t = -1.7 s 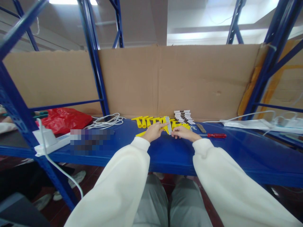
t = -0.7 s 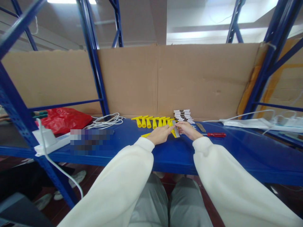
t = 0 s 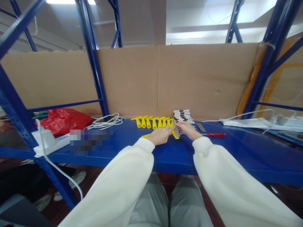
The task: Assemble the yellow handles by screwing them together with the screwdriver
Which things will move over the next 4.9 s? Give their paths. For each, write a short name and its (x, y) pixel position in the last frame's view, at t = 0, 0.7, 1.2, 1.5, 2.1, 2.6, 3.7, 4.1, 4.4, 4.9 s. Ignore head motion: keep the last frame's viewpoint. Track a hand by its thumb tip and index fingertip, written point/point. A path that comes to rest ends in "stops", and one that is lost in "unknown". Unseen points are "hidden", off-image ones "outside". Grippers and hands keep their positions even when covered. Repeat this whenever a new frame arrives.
right hand: (175, 124)/(175, 126) (172, 123)/(176, 126) (173, 122)/(177, 125) (187, 128)/(184, 128) (182, 126)/(182, 127) (183, 126)/(183, 127) (185, 126)/(184, 127) (186, 125)/(184, 123) (187, 126)/(185, 124) (188, 128)/(188, 123)

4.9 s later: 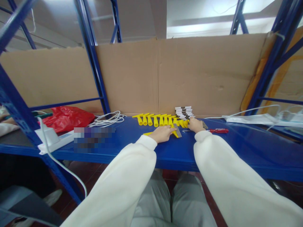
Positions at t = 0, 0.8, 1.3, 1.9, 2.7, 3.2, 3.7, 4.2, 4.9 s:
yellow clamp plate: (187, 124) (189, 121) (182, 129) (179, 124) (179, 126) (179, 129) (176, 133) (176, 133) (179, 130)
right hand: (190, 124)/(190, 120) (193, 114)/(194, 111) (180, 125)/(177, 122) (178, 121)/(178, 120) (179, 122)/(182, 123) (177, 126)/(181, 125) (176, 129)/(178, 128) (176, 129)/(178, 129) (177, 123)/(179, 123)

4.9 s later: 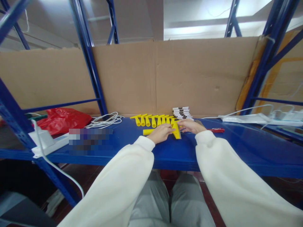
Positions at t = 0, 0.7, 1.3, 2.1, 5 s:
yellow scraper handle: (161, 132) (161, 132) (160, 131) (156, 127) (157, 130)
metal scraper blade: (179, 132) (180, 132) (180, 132) hidden (175, 126)
yellow clamp plate: (176, 131) (177, 131) (176, 130) (171, 122) (172, 126)
left hand: (171, 132)/(175, 132) (172, 132)/(175, 132) (170, 131)/(176, 129) (162, 126)/(171, 121) (166, 128)/(171, 123)
right hand: (175, 124)/(176, 123) (175, 125)/(176, 123) (174, 123)/(175, 123) (171, 123)/(172, 124) (185, 123)/(183, 123)

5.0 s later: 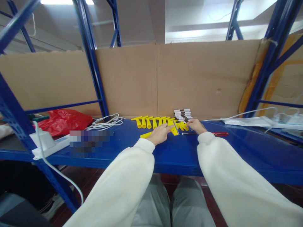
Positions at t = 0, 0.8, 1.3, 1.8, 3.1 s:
metal scraper blade: (177, 128) (177, 134) (178, 136) (180, 137) (181, 138)
yellow clamp plate: (173, 129) (174, 134) (175, 136) (176, 137) (178, 138)
left hand: (168, 131)/(173, 126) (170, 134)/(174, 131) (170, 136)/(175, 134) (172, 138)/(177, 136) (173, 139)/(178, 137)
right hand: (187, 125)/(185, 125) (193, 129)/(191, 131) (191, 130)/(190, 130) (185, 127)/(185, 129) (177, 131)/(176, 132)

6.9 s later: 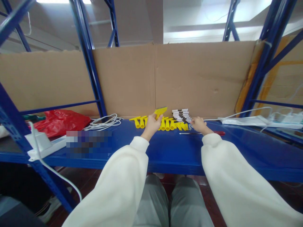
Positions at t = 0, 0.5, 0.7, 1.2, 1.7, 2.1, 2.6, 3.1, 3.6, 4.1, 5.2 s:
yellow scraper handle: (154, 120) (158, 136) (158, 138) stops
yellow clamp plate: (161, 112) (160, 120) (163, 125) (167, 127) (167, 126) (167, 126) (168, 125) (168, 125) (168, 124) (167, 124) (165, 122)
left hand: (162, 115)/(162, 116) (165, 123)/(162, 121) (166, 130)/(165, 126) (168, 132)/(170, 130) (169, 131)/(170, 130) (169, 131)/(171, 129) (170, 131)/(171, 128) (170, 131)/(172, 129) (170, 130)/(171, 128) (171, 130)/(171, 128) (169, 128)/(168, 126)
right hand: (190, 122)/(189, 123) (184, 123)/(184, 125) (178, 124)/(180, 126) (171, 129)/(175, 130) (171, 128)/(174, 129) (169, 128)/(173, 127) (171, 128)/(174, 128) (171, 129)/(174, 128) (171, 127)/(174, 127) (172, 127)/(174, 126) (178, 119)/(179, 121)

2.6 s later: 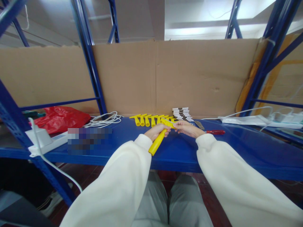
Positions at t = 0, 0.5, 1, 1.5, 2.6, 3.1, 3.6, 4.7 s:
yellow clamp plate: (168, 123) (168, 123) (168, 122) (167, 122) (165, 120) (159, 118) (158, 118) (163, 122)
red-handled screwdriver: (208, 132) (208, 132) (208, 132) (208, 132) (208, 132) (208, 132) (205, 130) (198, 122)
left hand: (170, 129)/(171, 127) (170, 129)/(172, 128) (170, 128)/(171, 126) (171, 128)/(171, 126) (169, 126)/(168, 124) (162, 123)/(161, 122) (163, 123)/(161, 122) (166, 128)/(165, 127)
right hand: (171, 126)/(174, 127) (171, 127)/(174, 126) (171, 125)/(174, 125) (172, 125)/(174, 125) (178, 118)/(180, 119) (203, 129)/(206, 128) (203, 130)/(206, 130) (197, 123)/(197, 122)

